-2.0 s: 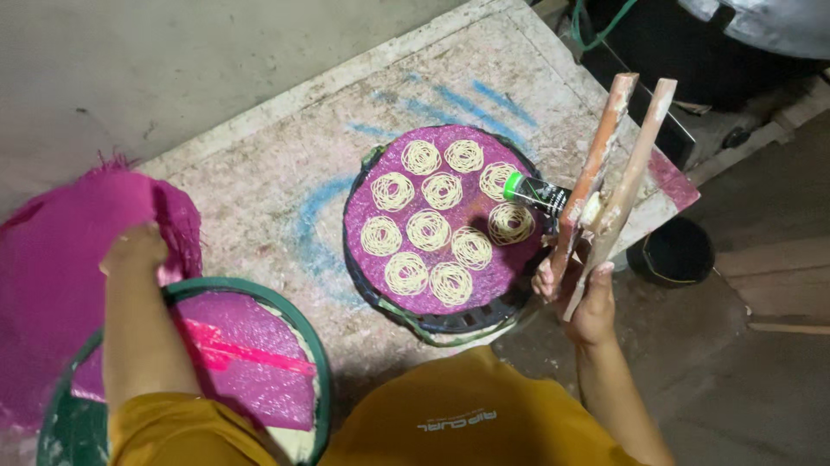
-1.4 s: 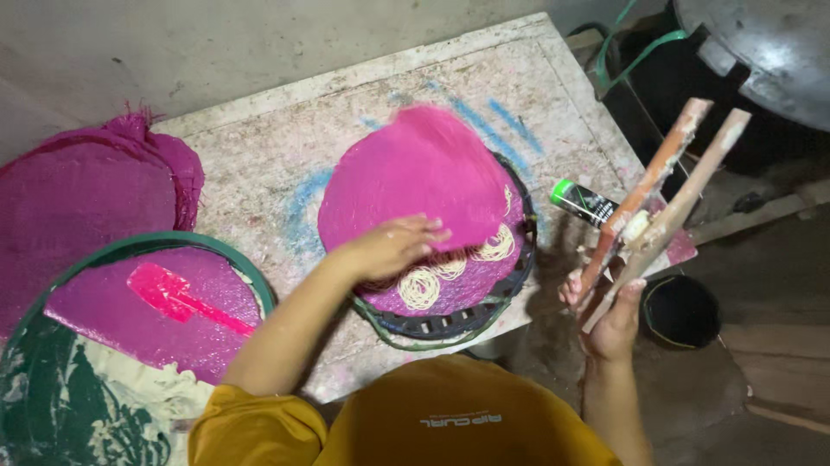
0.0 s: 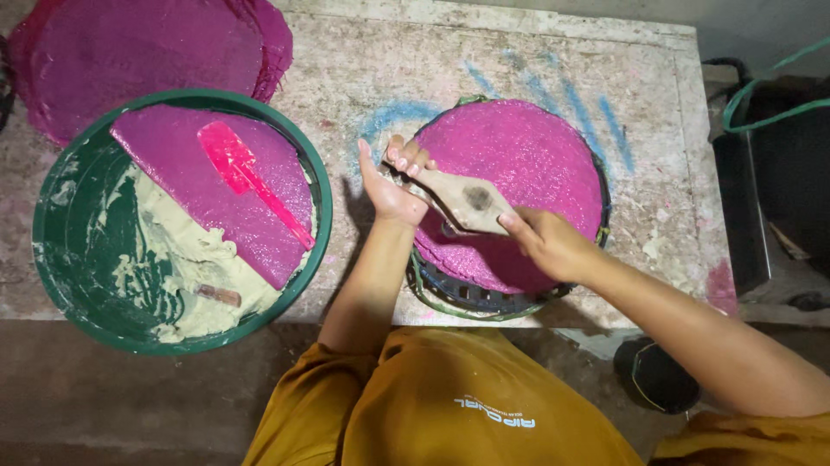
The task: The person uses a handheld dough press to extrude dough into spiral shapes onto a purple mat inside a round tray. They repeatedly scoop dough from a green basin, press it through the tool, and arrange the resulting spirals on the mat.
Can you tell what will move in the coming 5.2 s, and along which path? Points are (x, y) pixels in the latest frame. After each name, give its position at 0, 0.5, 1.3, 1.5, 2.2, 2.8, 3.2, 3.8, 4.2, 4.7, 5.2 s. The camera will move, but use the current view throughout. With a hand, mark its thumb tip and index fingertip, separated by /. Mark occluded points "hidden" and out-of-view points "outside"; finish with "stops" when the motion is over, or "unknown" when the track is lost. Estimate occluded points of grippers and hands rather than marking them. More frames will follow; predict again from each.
wooden dough press: (467, 207) (465, 204) (481, 173) (496, 158) (308, 388) (42, 315) (62, 256) (93, 245) (79, 233) (62, 233) (61, 228)
left hand: (362, 140)/(391, 163) (363, 141)/(388, 160) (419, 175)/(435, 179) (435, 249)/(431, 202) (314, 384)/(324, 357) (11, 381)/(55, 347) (98, 285)/(106, 279) (132, 260)/(113, 246) (120, 250)/(97, 235) (106, 248)/(92, 233) (106, 243)/(83, 230)
right hand: (504, 218)/(518, 240) (504, 210)/(511, 229) (518, 189)/(522, 208) (533, 181)/(526, 200) (380, 373)/(381, 310) (165, 158)/(94, 178) (245, 255)/(219, 215) (243, 277)/(196, 261) (225, 262)/(189, 241) (139, 177)/(137, 171) (91, 222)/(107, 214)

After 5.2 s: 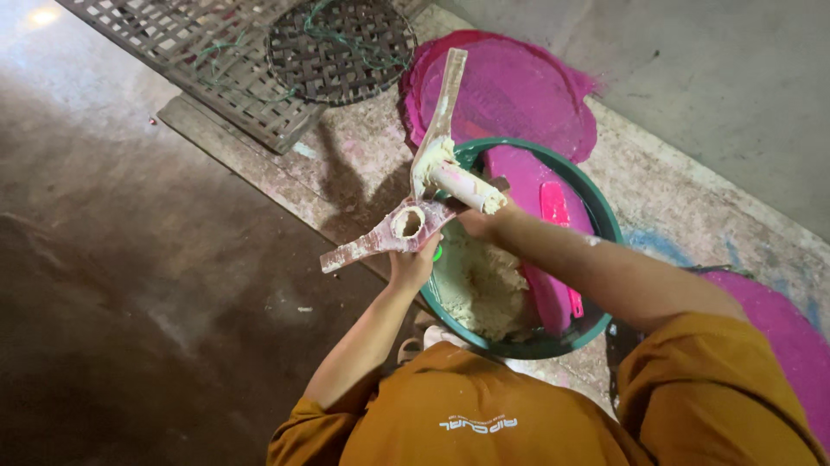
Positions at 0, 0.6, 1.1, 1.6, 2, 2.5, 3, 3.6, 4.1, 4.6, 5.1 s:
wooden dough press: (420, 203) (429, 194) (465, 235) (451, 193) (460, 181) (466, 234) (456, 232) (452, 205) (445, 176) (428, 200) (392, 163)
wooden-handled dough knife: hidden (531, 241) (515, 239) (497, 236) (499, 226) (508, 235) (520, 246) (476, 204) (478, 223) (569, 180) (480, 245)
left hand: (439, 229)/(431, 212) (445, 210)/(430, 189) (488, 276)/(497, 233) (463, 211)/(459, 178) (464, 203)/(455, 168) (487, 264)/(492, 213) (467, 258)/(475, 210) (459, 223)/(445, 182) (450, 203)/(438, 169) (414, 252)/(427, 238) (404, 216)/(409, 199)
right hand: (448, 212)/(455, 212) (577, 257)/(564, 261) (520, 271)/(511, 258) (510, 269)/(501, 229) (511, 254)/(509, 229) (511, 275)/(511, 257) (583, 260)/(561, 245) (510, 252)/(499, 216) (500, 258)/(494, 228) (608, 205)/(596, 174) (506, 276)/(496, 244)

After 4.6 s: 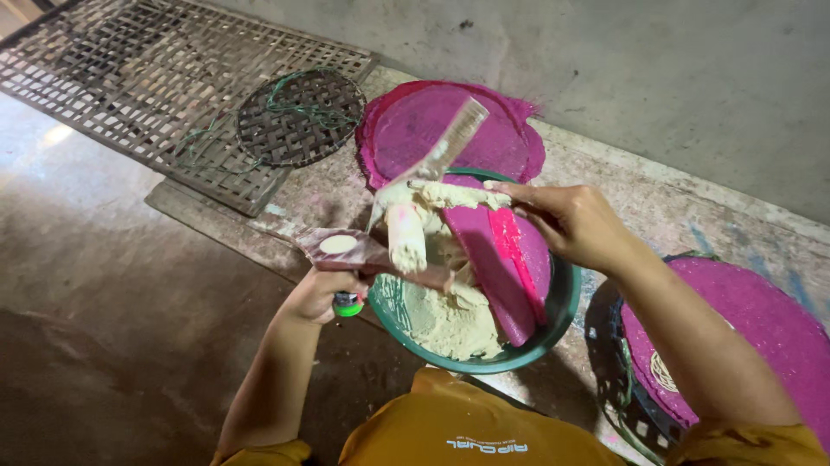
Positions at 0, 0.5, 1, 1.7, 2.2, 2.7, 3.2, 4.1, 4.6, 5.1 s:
wooden dough press: (370, 236) (337, 209) (466, 245) (803, 429) (800, 376) (828, 395) (780, 411) (742, 361) (748, 354) (731, 348)
wooden-handled dough knife: (473, 197) (429, 269) (441, 292) (458, 325) stops
round black woven tray: (724, 365) (724, 365) (724, 365) (724, 365) (724, 365) (695, 376) (736, 378) stops
left hand: (363, 285)/(375, 270) (356, 253)/(360, 238) (475, 300)/(485, 274) (773, 447)/(752, 414) (761, 391)/(763, 367) (601, 333)/(600, 308) (687, 311)/(742, 286) (661, 264)/(677, 265) (670, 258)/(692, 256) (644, 317)/(653, 317)
right hand: (519, 213)/(503, 188) (461, 295)/(448, 266) (501, 295)/(492, 278) outside outside/(776, 400) outside/(801, 428) outside (804, 404)/(771, 441) (802, 397)/(772, 432) (792, 386)/(745, 398)

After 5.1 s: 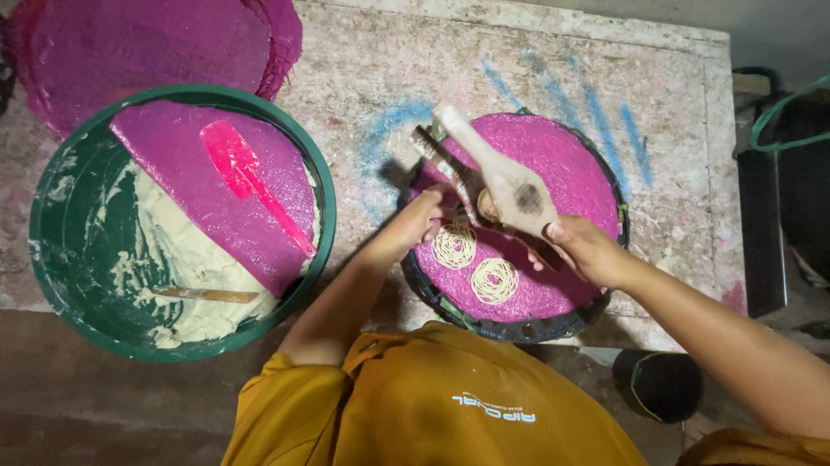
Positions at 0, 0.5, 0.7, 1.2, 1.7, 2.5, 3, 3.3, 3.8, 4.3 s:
wooden dough press: (506, 201) (502, 219) (510, 190) (497, 156) (499, 141) (558, 146) (609, 221) (629, 238) (518, 228) (511, 120)
left hand: (438, 190)/(455, 183) (390, 146)/(432, 127) (397, 109)/(427, 97) (390, 87)/(408, 87) (392, 60)/(416, 59) (431, 219)/(442, 206) (457, 233)/(463, 227) (444, 233)/(446, 232) (418, 138)/(474, 128) (411, 24)/(433, 38)
right hand: (550, 225)/(527, 243) (558, 235)/(528, 269) (557, 197)/(543, 247) (536, 169)/(542, 206) (540, 158)/(544, 192) (596, 181)/(552, 187) (660, 279)/(586, 227) (677, 301)/(601, 247) (569, 239)/(532, 265) (545, 135)/(548, 164)

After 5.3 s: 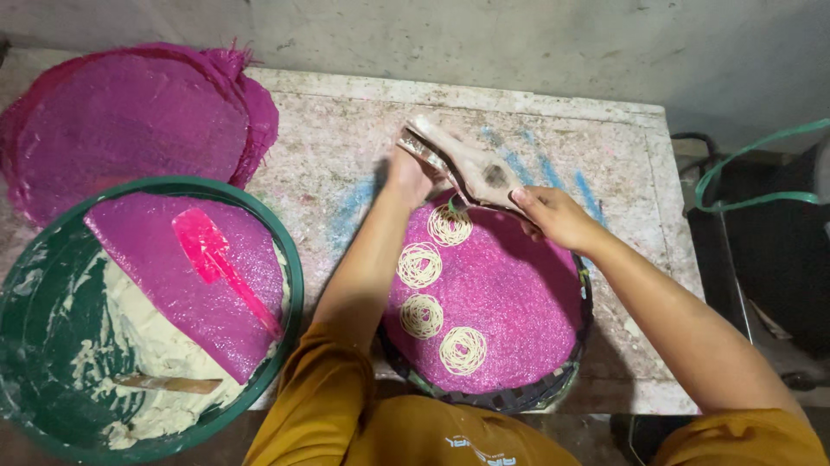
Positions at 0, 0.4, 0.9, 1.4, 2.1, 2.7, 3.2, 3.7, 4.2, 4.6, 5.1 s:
wooden dough press: (480, 179) (508, 161) (488, 257) (481, 248) (494, 241) (489, 242) outside (79, 407) (27, 345) (29, 326) (8, 330)
wooden-handled dough knife: (169, 383) (169, 383) (169, 383) (169, 383) (169, 383) (169, 383) (169, 383) (163, 382) (157, 381) (160, 331) (220, 338)
left hand: (406, 117)/(448, 133) (435, 190)/(426, 171) (387, 187)/(414, 210) (380, 185)/(406, 210) (433, 209)/(469, 242) (451, 293)/(440, 255) outside/(343, 453) (68, 448)/(116, 424) (66, 349)/(42, 334) (80, 328)/(8, 313) (59, 333)/outside
right hand: (512, 191)/(520, 221) (532, 181)/(526, 207) (525, 260)/(535, 295) (516, 262)/(521, 272) (533, 260)/(538, 281) (525, 289)/(517, 273) outside (147, 280)/(116, 277) (185, 353)/(201, 336) (225, 328)/(211, 311) (267, 360)/(263, 335)

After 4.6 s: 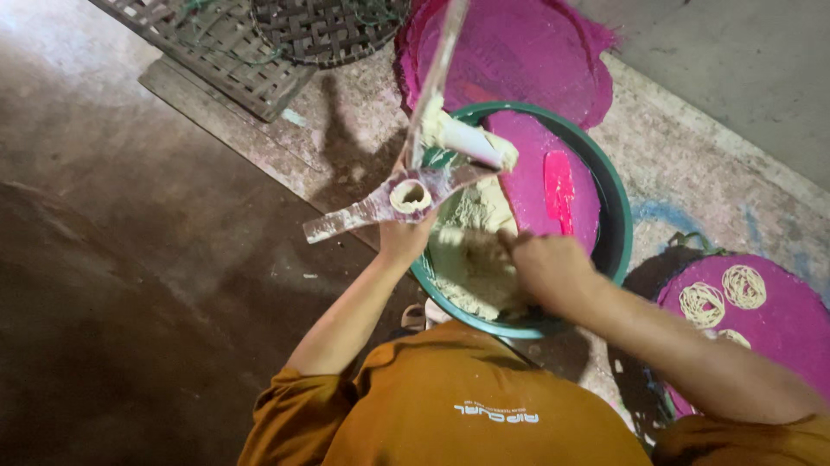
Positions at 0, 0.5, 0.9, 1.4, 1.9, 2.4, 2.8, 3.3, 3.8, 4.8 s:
wooden dough press: (418, 179) (419, 176) (429, 178) (481, 206) (477, 203) (474, 193) (468, 187) (469, 157) (474, 135) (731, 395)
wooden-handled dough knife: (490, 238) (497, 266) (515, 282) (515, 223) (496, 231) (514, 220) (525, 217) (497, 152) (510, 183) (544, 243)
left hand: (442, 201)/(416, 162) (443, 198)/(414, 158) (447, 196)/(421, 148) (485, 233)/(499, 200) (477, 241)/(488, 175) (476, 231)/(491, 186) (480, 204)/(497, 169) (481, 176)/(476, 144) (476, 170)/(469, 103) (686, 403)/(693, 371)
right hand: (526, 264)/(514, 243) (513, 305)/(517, 283) (560, 305)/(554, 287) (547, 245)/(539, 235) (549, 262)/(523, 224) (572, 237)/(551, 217) (603, 250)/(574, 204) (533, 217)/(530, 179) (527, 225)/(526, 197) outside

